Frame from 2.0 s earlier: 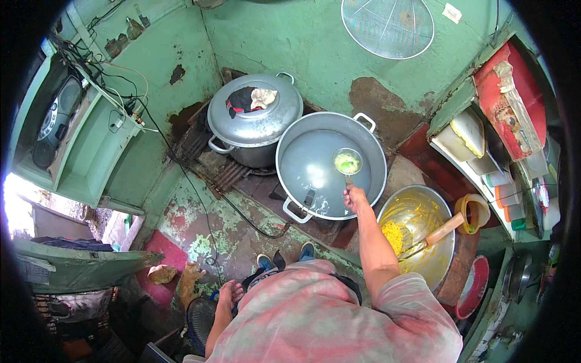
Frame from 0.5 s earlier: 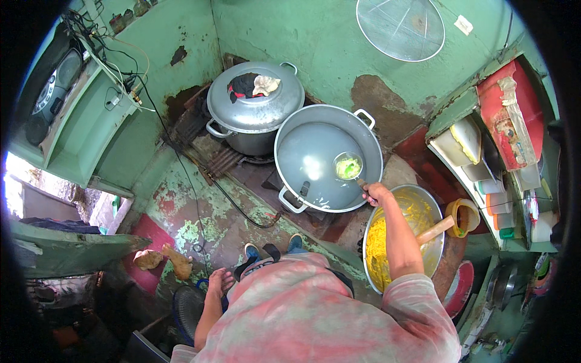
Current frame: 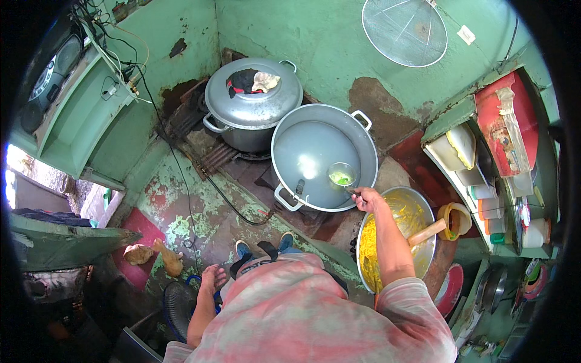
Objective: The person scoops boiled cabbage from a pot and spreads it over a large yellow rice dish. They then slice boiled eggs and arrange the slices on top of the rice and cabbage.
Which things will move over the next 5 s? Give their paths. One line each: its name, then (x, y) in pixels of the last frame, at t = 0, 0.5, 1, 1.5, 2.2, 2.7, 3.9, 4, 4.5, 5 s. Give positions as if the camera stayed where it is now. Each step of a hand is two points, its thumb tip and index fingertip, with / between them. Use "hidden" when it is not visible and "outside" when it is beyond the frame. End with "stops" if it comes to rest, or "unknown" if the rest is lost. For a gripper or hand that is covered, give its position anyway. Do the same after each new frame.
small metal strainer with handle: (342, 177) (345, 164) (345, 159) (341, 155) (339, 152) (343, 156) (346, 174) (345, 175) (341, 171) (336, 149)
portion of shredded boiled cabbage: (340, 178) (343, 164) (344, 157) (341, 155) (337, 151) (341, 156) (344, 175) (343, 175) (341, 172) (336, 150)
left hand: (216, 266)/(218, 265) (210, 266)/(212, 266) (210, 268)/(213, 268) (216, 269)/(219, 268) (213, 267)/(216, 267) (213, 270)/(216, 270) (215, 256)/(218, 256) (214, 256)/(217, 256) (211, 260)/(214, 259) (212, 277)/(214, 277)
right hand: (355, 190)/(353, 192) (343, 183)/(342, 187) (343, 179)/(341, 182) (342, 177)/(340, 182) (341, 174)/(338, 177) (342, 179)/(340, 182) (348, 195)/(347, 199) (348, 196)/(346, 199) (346, 187)/(345, 190) (334, 164)/(332, 168)

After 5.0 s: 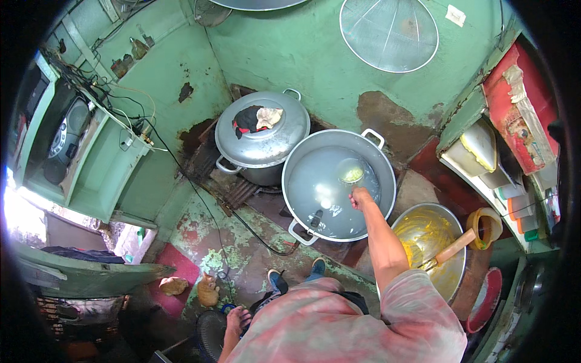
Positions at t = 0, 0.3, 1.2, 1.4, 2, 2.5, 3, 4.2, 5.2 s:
small metal strainer with handle: (351, 173) (350, 168) (356, 171) (356, 173) (358, 180) (360, 195) (360, 204) (359, 178) (347, 166)
portion of shredded boiled cabbage: (352, 174) (348, 168) (355, 172) (355, 173) (357, 180) (360, 195) (360, 205) (357, 180) (345, 167)
left hand: (240, 307)/(242, 307) (243, 311)/(246, 311) (245, 300)/(248, 300) (245, 298)/(246, 299) (244, 294)/(248, 296) (236, 283)/(238, 283) (231, 281)/(235, 281) (233, 296)/(236, 297) (236, 296)/(241, 296)
right hand: (352, 189)/(350, 193) (350, 193)/(347, 198) (353, 197)/(352, 201) (354, 198)/(352, 202) (356, 203)/(354, 210) (358, 214)/(355, 220) (359, 222)/(357, 226) (359, 199)/(358, 205) (348, 193)/(346, 198)

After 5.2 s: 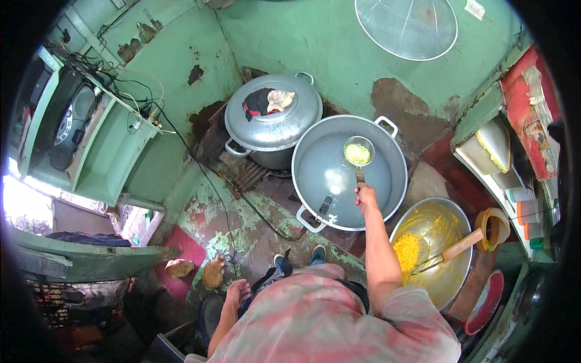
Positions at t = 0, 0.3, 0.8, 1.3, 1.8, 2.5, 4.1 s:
small metal strainer with handle: (359, 153) (366, 159) (372, 167) (371, 176) (371, 183) (370, 189) (372, 173)
portion of shredded boiled cabbage: (357, 154) (365, 159) (371, 166) (370, 176) (369, 184) (368, 192) (371, 174)
left hand: (240, 281)/(245, 281) (240, 280)/(244, 280) (245, 283)/(249, 283) (247, 277)/(250, 278) (241, 275)/(244, 278) (231, 266)/(236, 267) (243, 276)/(247, 276)
right hand: (359, 181)/(356, 186) (364, 184)/(362, 188) (370, 192)/(369, 196) (371, 200)/(369, 205) (369, 203)/(365, 210) (367, 208)/(365, 213) (365, 197)/(362, 204)

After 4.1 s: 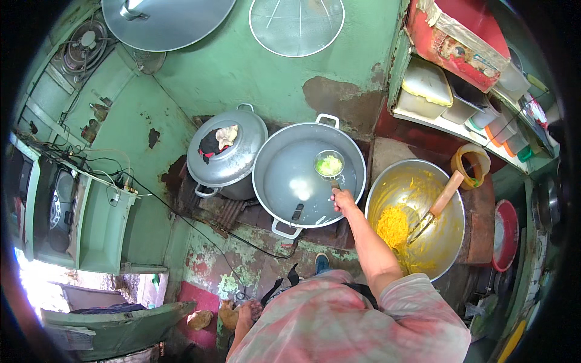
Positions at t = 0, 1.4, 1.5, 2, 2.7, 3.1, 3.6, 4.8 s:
small metal strainer with handle: (330, 165) (332, 187) (331, 187) (325, 189) (441, 221) (419, 196) (421, 247) hidden
portion of shredded boiled cabbage: (330, 166) (332, 182) (334, 181) (329, 185) (441, 220) (414, 194) (413, 242) hidden
left hand: (252, 300)/(257, 300) (232, 306)/(236, 307) (235, 309)/(239, 309) (239, 296)/(243, 295) (262, 283)/(265, 284) (270, 288)/(272, 289) (287, 304)/(288, 308) (445, 268)/(442, 271)
right hand: (332, 188)/(332, 196) (331, 236)/(331, 232) (326, 236)/(328, 230) (326, 229)/(329, 228) (445, 264)/(443, 273) (427, 244)/(423, 247) (418, 275)/(411, 274) unknown

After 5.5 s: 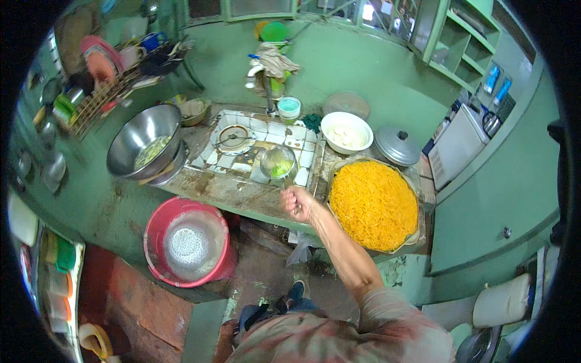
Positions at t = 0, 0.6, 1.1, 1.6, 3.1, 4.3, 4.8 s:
small metal strainer with handle: (279, 164) (282, 127) (412, 169) (415, 177) (133, 151) stops
portion of shredded boiled cabbage: (281, 169) (284, 128) (419, 174) (389, 199) (378, 198) stops
metal lid with black knob: (398, 146) (398, 146) (398, 146) (398, 146) (398, 146) (401, 122) (390, 118)
left hand: (233, 321)/(236, 320) (300, 250)/(303, 249) (332, 257)/(335, 258) (305, 264)/(308, 267) (237, 304)/(241, 305) (254, 271)/(255, 274) (258, 273)/(258, 275)
right hand: (284, 191)/(285, 192) (289, 165)/(287, 164) (407, 209)/(406, 213) (400, 240)/(406, 233) (187, 215)/(185, 210) (422, 131)/(419, 133) (405, 113)/(402, 115)

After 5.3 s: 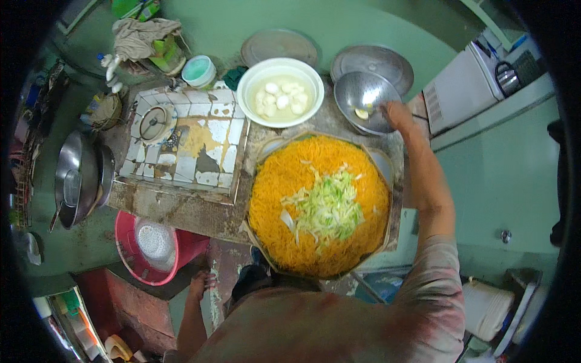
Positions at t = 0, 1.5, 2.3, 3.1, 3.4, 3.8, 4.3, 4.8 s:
thin metal knife: (374, 109) (311, 237) (344, 192) (357, 239) (335, 247) (364, 240) (330, 238) (322, 253)
left hand: (205, 272)/(209, 270) (222, 250)/(224, 251) (230, 273)/(233, 272) (213, 240)/(218, 241) (214, 263)/(220, 266) (222, 243)/(227, 244) (220, 253)/(224, 254) (221, 251)/(226, 253)
right hand: (382, 109)/(386, 108) (341, 243)/(341, 233) (364, 188)/(359, 183) (370, 246)/(373, 240) (353, 260)/(355, 252) (372, 254)/(375, 247) (354, 245)/(355, 237) (336, 259)/(337, 252)

